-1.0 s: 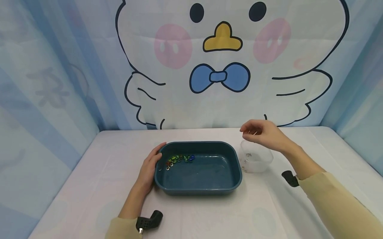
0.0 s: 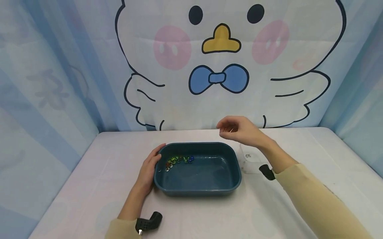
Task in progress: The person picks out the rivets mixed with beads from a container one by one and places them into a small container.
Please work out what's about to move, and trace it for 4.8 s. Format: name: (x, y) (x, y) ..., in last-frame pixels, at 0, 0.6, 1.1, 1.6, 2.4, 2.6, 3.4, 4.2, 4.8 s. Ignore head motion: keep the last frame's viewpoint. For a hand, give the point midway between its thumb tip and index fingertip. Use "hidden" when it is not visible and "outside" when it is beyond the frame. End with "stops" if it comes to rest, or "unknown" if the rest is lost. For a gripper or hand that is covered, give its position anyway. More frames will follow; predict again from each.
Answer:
right hand: (219, 132) (204, 132) (197, 134) (193, 133) (180, 139) (178, 142) (172, 152) (172, 158) (172, 163)

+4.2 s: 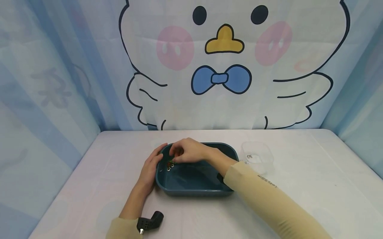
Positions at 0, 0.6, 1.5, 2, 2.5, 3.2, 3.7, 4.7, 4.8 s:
small silver rivet: (172, 166) (172, 166) (172, 166) (172, 166) (172, 171) (174, 173) (176, 173) (177, 166) (176, 165)
right hand: (174, 158) (174, 163) (175, 166) (175, 168) (174, 171) (176, 173) (178, 172) (179, 165) (179, 164)

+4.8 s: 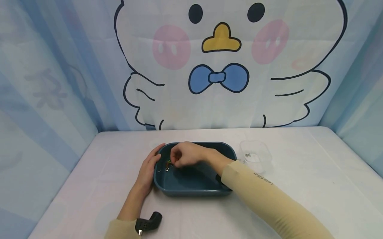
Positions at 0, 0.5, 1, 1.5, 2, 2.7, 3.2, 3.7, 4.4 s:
small silver rivet: (174, 165) (174, 163) (173, 157) (174, 150) (178, 146) (194, 136) (209, 135) (226, 137) (243, 142)
right hand: (177, 164) (177, 162) (175, 155) (176, 150) (180, 145) (197, 136) (211, 135) (228, 137) (244, 142)

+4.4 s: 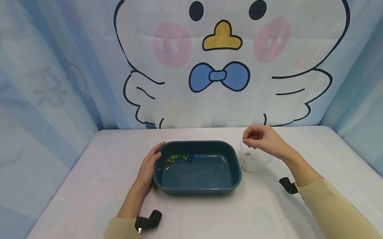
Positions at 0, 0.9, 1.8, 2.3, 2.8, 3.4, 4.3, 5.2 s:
right hand: (244, 141) (249, 146) (243, 138) (236, 135) (228, 134) (216, 132) (193, 133) (176, 141)

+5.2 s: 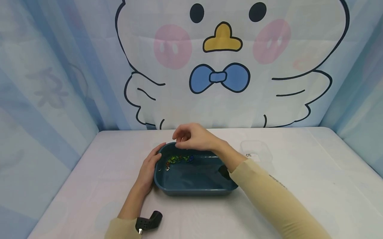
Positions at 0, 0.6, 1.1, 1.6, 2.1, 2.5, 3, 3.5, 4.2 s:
right hand: (177, 142) (172, 149) (171, 154) (172, 156) (172, 160) (172, 163) (171, 167) (170, 169) (169, 172)

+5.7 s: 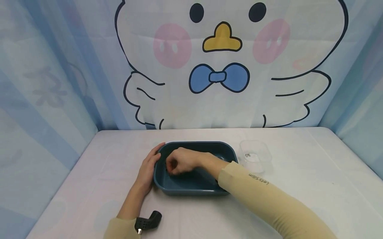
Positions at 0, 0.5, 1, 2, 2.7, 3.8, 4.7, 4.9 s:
small silver rivet: (171, 174) (171, 173) (170, 172) (170, 155) (175, 148) (191, 139) (208, 136) (214, 137)
right hand: (173, 173) (173, 172) (173, 170) (173, 154) (178, 147) (193, 139) (210, 137) (215, 137)

